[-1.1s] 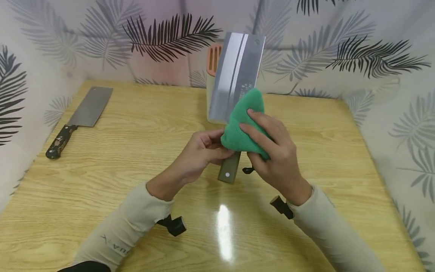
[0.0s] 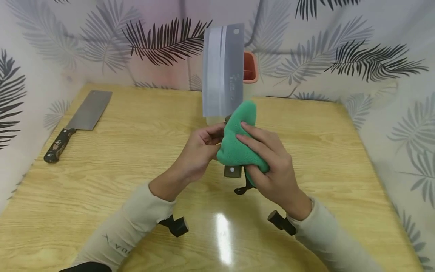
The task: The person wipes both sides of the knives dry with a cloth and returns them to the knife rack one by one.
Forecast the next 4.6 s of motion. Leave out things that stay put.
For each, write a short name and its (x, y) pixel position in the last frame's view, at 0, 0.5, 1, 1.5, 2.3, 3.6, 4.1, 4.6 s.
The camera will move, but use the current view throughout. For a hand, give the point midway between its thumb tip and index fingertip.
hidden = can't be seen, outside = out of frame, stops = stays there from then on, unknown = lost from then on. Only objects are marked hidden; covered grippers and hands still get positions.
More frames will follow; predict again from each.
cleaver with olive-green handle: (226, 100) (223, 99) (231, 98) (226, 91) (229, 91) (207, 79) (236, 104) (235, 113)
green cloth: (240, 141) (235, 174) (253, 134) (236, 156) (243, 135) (227, 167) (254, 133) (242, 118)
left hand: (232, 138) (231, 135) (239, 139) (233, 131) (233, 130) (224, 118) (240, 145) (238, 155)
right hand: (243, 145) (237, 176) (253, 132) (240, 161) (246, 133) (223, 167) (255, 128) (241, 122)

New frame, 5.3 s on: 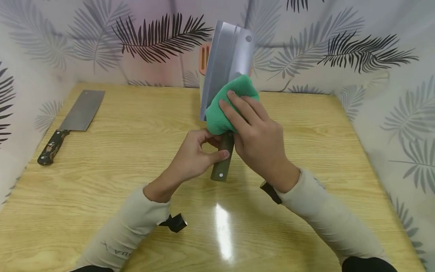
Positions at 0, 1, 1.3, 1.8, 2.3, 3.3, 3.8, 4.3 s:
cleaver with olive-green handle: (224, 104) (239, 126) (229, 114) (238, 124) (219, 106) (218, 91) (216, 91) (214, 82)
green cloth: (230, 106) (261, 72) (239, 110) (270, 94) (236, 136) (239, 182) (270, 157) (279, 165)
left hand: (230, 147) (237, 159) (235, 150) (239, 157) (227, 141) (225, 126) (228, 122) (222, 115)
right hand: (234, 108) (260, 83) (244, 114) (262, 90) (238, 131) (244, 178) (270, 159) unknown

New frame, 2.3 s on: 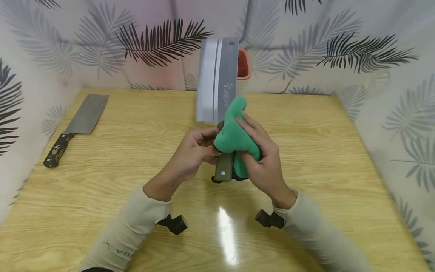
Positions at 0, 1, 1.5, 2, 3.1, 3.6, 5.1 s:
cleaver with olive-green handle: (219, 107) (218, 93) (215, 93) (213, 84) (207, 72) (205, 77) (189, 43)
green cloth: (237, 137) (241, 183) (271, 158) (274, 163) stops
left hand: (228, 142) (225, 127) (228, 123) (222, 116) (210, 100) (211, 102) (197, 37)
right hand: (238, 132) (245, 178) (271, 159) unknown

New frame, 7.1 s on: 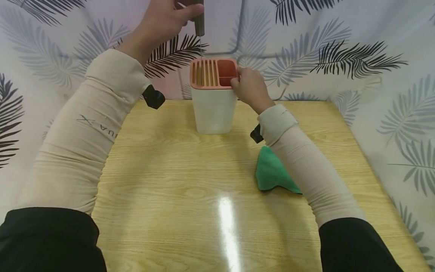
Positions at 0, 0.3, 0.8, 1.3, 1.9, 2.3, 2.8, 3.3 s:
cleaver with olive-green handle: (200, 36) (200, 41) (200, 50) (202, 54) (201, 58) (201, 61) (201, 67) (203, 69)
left hand: (204, 16) (204, 15) (204, 26) (206, 33) (205, 40) (205, 45) (206, 55) (206, 57)

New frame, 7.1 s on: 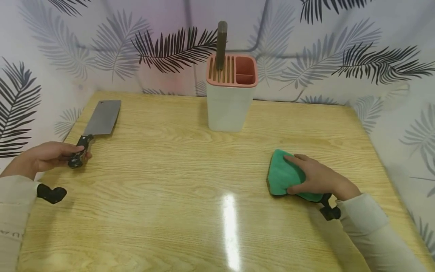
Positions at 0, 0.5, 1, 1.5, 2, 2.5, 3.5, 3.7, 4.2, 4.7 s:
cleaver with black patterned handle: (98, 128) (104, 129) (111, 129) (121, 125) (142, 122) (164, 123) (226, 141) (229, 135) (238, 150) (231, 131)
green cloth: (291, 176) (290, 174) (290, 170) (291, 169) (292, 161) (300, 148) (230, 126) (221, 133) (239, 93) (227, 122)
right hand: (280, 170) (279, 168) (282, 164) (284, 161) (285, 155) (293, 142) (239, 128) (227, 133) (240, 97) (227, 124)

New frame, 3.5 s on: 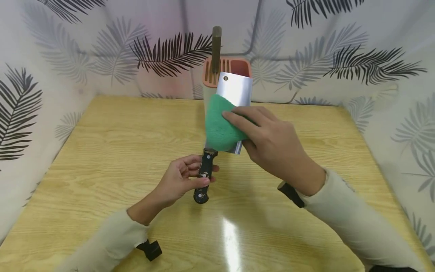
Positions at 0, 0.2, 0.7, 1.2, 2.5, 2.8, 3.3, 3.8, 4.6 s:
cleaver with black patterned handle: (221, 138) (224, 132) (233, 146) (226, 129) (235, 139) (225, 123) (236, 140) (224, 117) (227, 114)
green cloth: (225, 125) (217, 132) (234, 94) (222, 121) (242, 81) (222, 120) (246, 82) (216, 136) (222, 127)
left hand: (213, 166) (218, 164) (223, 170) (221, 159) (225, 163) (218, 154) (226, 163) (218, 153) (220, 142)
right hand: (234, 127) (223, 133) (235, 98) (223, 124) (244, 91) (222, 126) (248, 91) (216, 142) (224, 131)

